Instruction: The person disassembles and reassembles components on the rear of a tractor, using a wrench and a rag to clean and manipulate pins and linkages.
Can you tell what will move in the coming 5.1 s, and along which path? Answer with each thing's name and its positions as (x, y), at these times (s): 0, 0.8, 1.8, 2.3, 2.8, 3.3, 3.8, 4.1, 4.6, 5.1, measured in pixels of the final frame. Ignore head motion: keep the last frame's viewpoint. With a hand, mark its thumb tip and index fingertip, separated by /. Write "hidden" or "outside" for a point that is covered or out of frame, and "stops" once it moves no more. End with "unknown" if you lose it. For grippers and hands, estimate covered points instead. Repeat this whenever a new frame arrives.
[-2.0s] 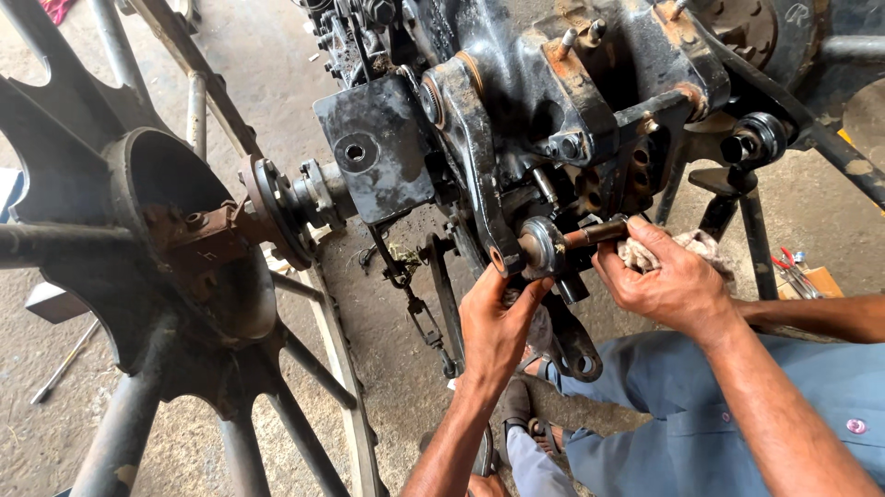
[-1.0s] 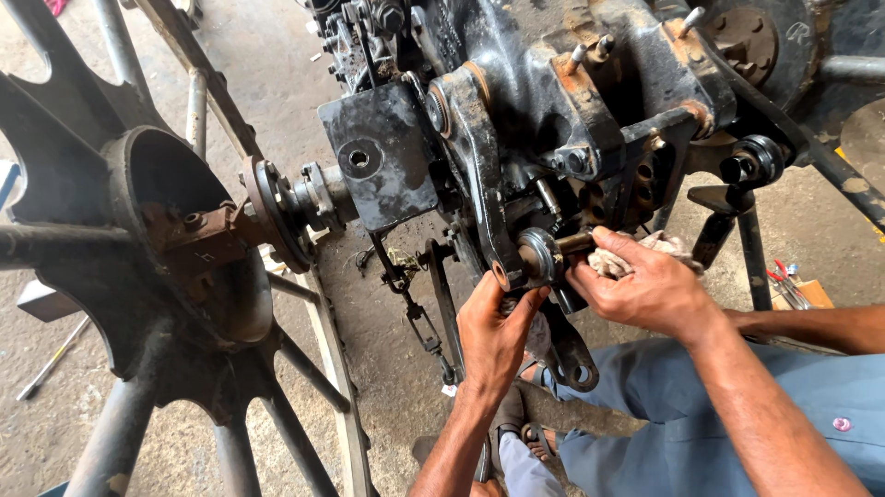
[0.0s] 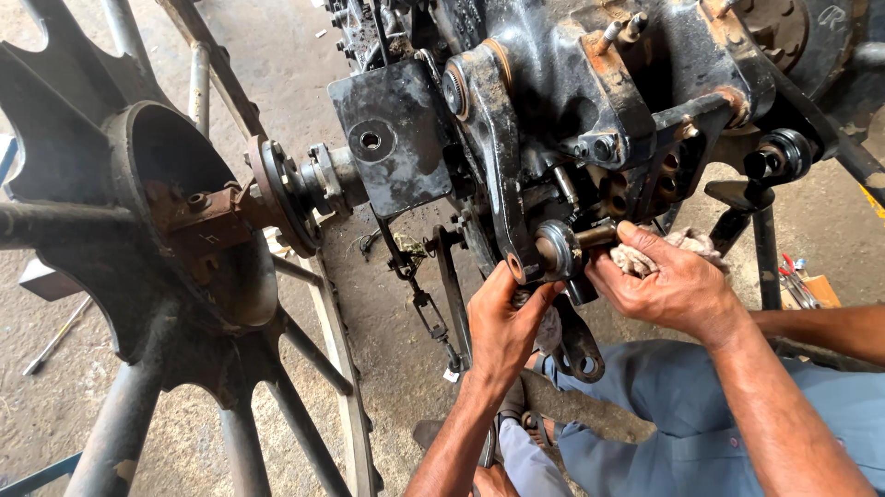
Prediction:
white cloth rag: (548, 329) (538, 327) (542, 326) (542, 327) (537, 331) (537, 333) (535, 332) (534, 331) (531, 312) (539, 325)
long black lower link arm: (460, 331) (457, 335) (457, 329) (457, 328) (455, 328) (456, 330) (456, 330) (451, 328) (464, 336) (471, 361)
left hand: (557, 285)/(547, 263) (547, 280)/(536, 264) (554, 287)/(538, 266) (553, 286)/(539, 262) (550, 287)/(539, 264) (551, 291)/(539, 270) (550, 289)/(537, 266) (546, 291)/(531, 265) (548, 286)/(509, 259) (532, 322)/(512, 289)
right hand: (618, 242)/(611, 235) (616, 246)/(610, 223) (609, 247)/(598, 235) (608, 241)/(596, 228) (621, 247)/(590, 233) (617, 225)/(626, 221) (606, 215)/(601, 210) (604, 219)/(606, 220) (616, 216)/(605, 213) (632, 209)/(630, 220)

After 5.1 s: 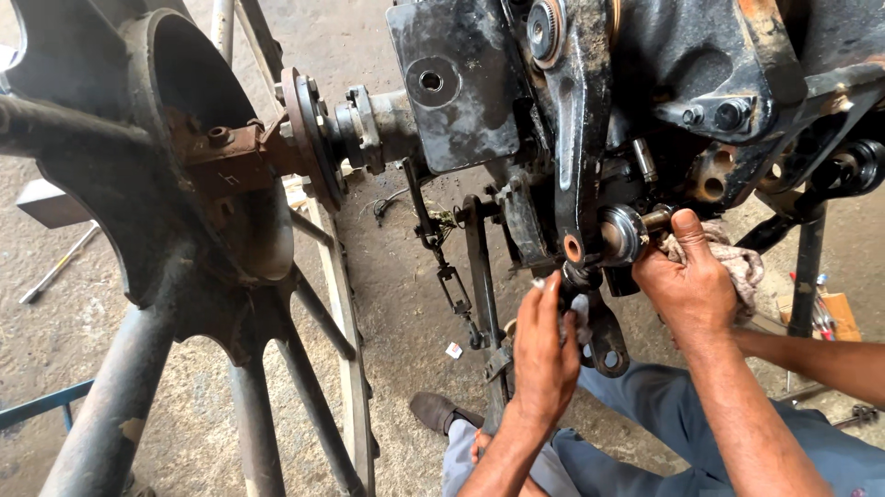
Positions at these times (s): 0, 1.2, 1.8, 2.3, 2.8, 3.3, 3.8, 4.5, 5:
white cloth rag: (577, 318) (467, 443) (450, 424) (450, 415) (441, 425) (434, 420) (452, 411) (448, 408) (459, 401)
long black lower link arm: (494, 345) (487, 353) (479, 348) (484, 349) (481, 344) (474, 339) stops
lift rod with ball joint and pin: (582, 275) (548, 300) (548, 300) (548, 300) (548, 300) (548, 300) (548, 300) (548, 275) (551, 271)
left hand: (568, 313)/(553, 275) (475, 428)/(486, 430) (458, 428)/(472, 426) (450, 429)/(465, 431) (454, 413)/(472, 416) (456, 415)/(468, 419) (446, 419)/(463, 428) (441, 417)/(460, 426) (448, 414)/(463, 415)
right hand: (693, 206)/(692, 217) (559, 383)/(548, 381) (495, 381)/(494, 370) (512, 344)/(511, 338) (619, 413)/(597, 398) (495, 419)/(488, 420) (489, 435)/(493, 438) (632, 214)/(627, 213) (638, 219)/(630, 225)

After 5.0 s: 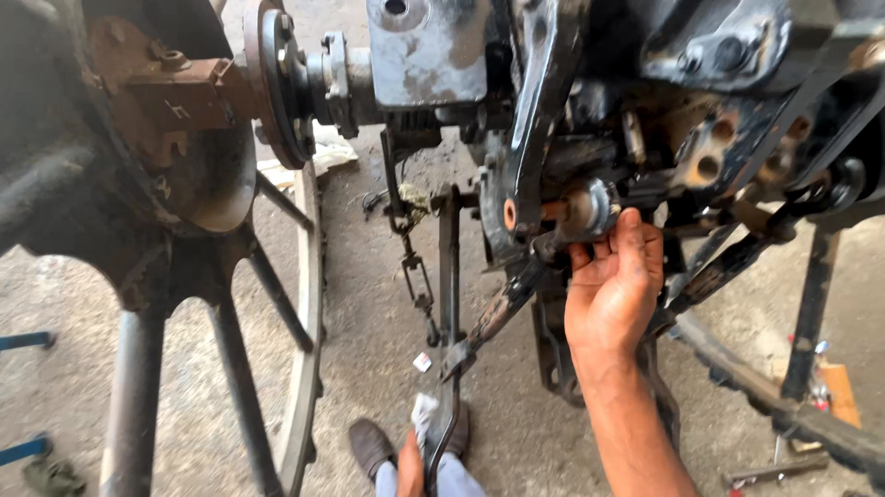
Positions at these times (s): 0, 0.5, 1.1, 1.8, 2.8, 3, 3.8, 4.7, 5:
white cloth rag: (423, 414) (417, 432) (423, 416) (428, 394) (541, 478) outside outside outside outside
lift rod with ball joint and pin: (534, 269) (527, 279) (521, 276) (513, 286) (500, 264) (500, 264) (500, 264) (500, 264) hidden
left hand: (409, 425)/(425, 430) (405, 420)/(424, 420) (414, 412)/(422, 416) (426, 399)/(430, 400) (524, 489)/(536, 479) outside outside outside outside
right hand: (634, 223)/(625, 230) (629, 234)/(620, 241) (611, 230)/(599, 238) (587, 246)/(580, 246) outside/(522, 494) outside outside outside outside/(603, 442)

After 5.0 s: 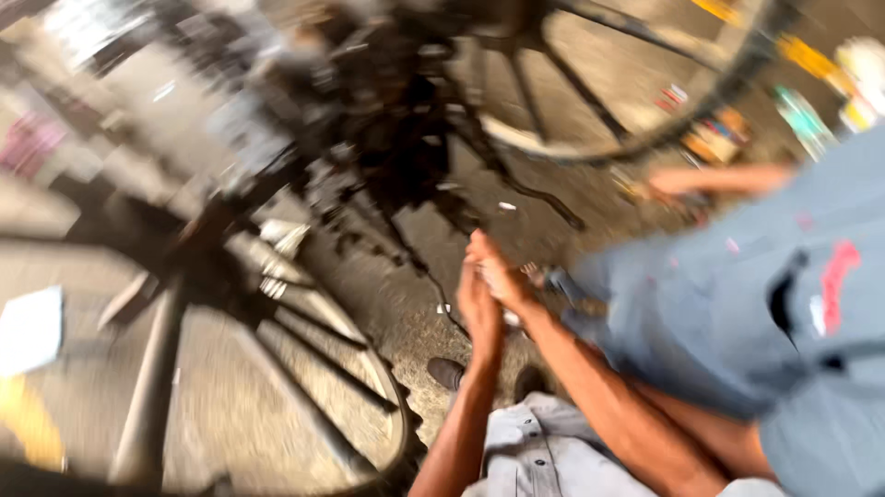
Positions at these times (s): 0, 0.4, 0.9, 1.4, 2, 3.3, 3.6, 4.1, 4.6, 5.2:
white cloth rag: (498, 297) (545, 364) outside outside outside (500, 486) (451, 460) (402, 388) (347, 273) (340, 236)
red oil can: hidden hidden outside outside outside outside outside (413, 479) (312, 341) (308, 257)
left hand: (479, 272)/(477, 251) (535, 340)/(545, 337) outside outside outside (527, 468)/(512, 467) (472, 430)/(476, 419) (389, 369)/(395, 357) (326, 232)/(330, 238) (324, 202)/(328, 216)
right hand: (480, 240)/(469, 237) (540, 367)/(527, 377) outside/(757, 474) outside outside outside (529, 483)/(520, 493) (421, 414)/(415, 430) (352, 297)/(350, 314) (345, 271)/(344, 279)

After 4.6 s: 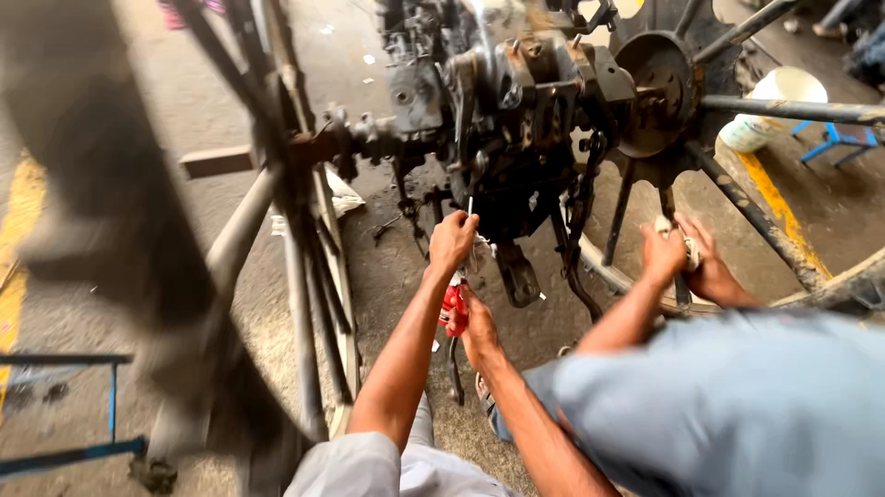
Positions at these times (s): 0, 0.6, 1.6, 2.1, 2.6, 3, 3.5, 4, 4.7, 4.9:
white cloth rag: (467, 262) (473, 226) (479, 211) (476, 207) (479, 214) (487, 221) (486, 224) (469, 232) stops
red oil can: (454, 309) (465, 229) (476, 213) (471, 213) (474, 216) (494, 219) (497, 214) (475, 231) (496, 226) (507, 224)
left hand: (475, 215)/(468, 223) (478, 188)/(469, 202) (480, 186)/(472, 156) (476, 183)/(473, 153) (478, 191)/(470, 157) (485, 190)/(467, 157) (481, 192)/(464, 160) (478, 189)/(467, 159) (485, 186)/(464, 159) (485, 184)/(465, 160)
right hand: (467, 286)/(456, 302) (465, 260)/(455, 265) (472, 255)/(461, 258) (470, 255)/(460, 256) (476, 254)/(463, 258) (499, 251)/(488, 261) (504, 239)/(492, 254) (492, 244)/(482, 253) (509, 235)/(500, 246) (510, 231)/(500, 244)

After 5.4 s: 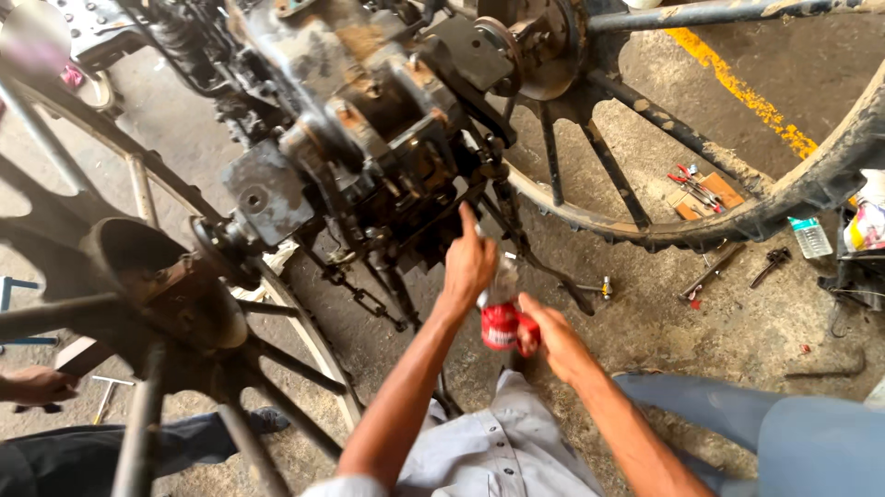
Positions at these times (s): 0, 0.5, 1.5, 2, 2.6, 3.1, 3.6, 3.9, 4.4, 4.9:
white cloth rag: (501, 280) (501, 234) (541, 232) (547, 194) (552, 190) (552, 188) (553, 184) stops
red oil can: (503, 323) (504, 266) (535, 270) (556, 215) (562, 210) (564, 206) (568, 194) (566, 196) (566, 190) (573, 204)
left hand: (489, 241)/(455, 203) (502, 189)/(479, 151) (529, 196)/(505, 160) (527, 168)/(495, 140) (531, 167)/(495, 145) (534, 164)/(495, 149) (534, 165)/(498, 146) (531, 162)/(493, 143) stops
right hand: (525, 297)/(523, 326) (523, 250)/(514, 263) (562, 255)/(547, 272) (574, 210)/(570, 225) (577, 208)/(565, 222) (581, 200)/(576, 217) (587, 189)/(579, 206) (586, 190)/(580, 209) (582, 191)/(580, 204) (585, 199)/(580, 212)

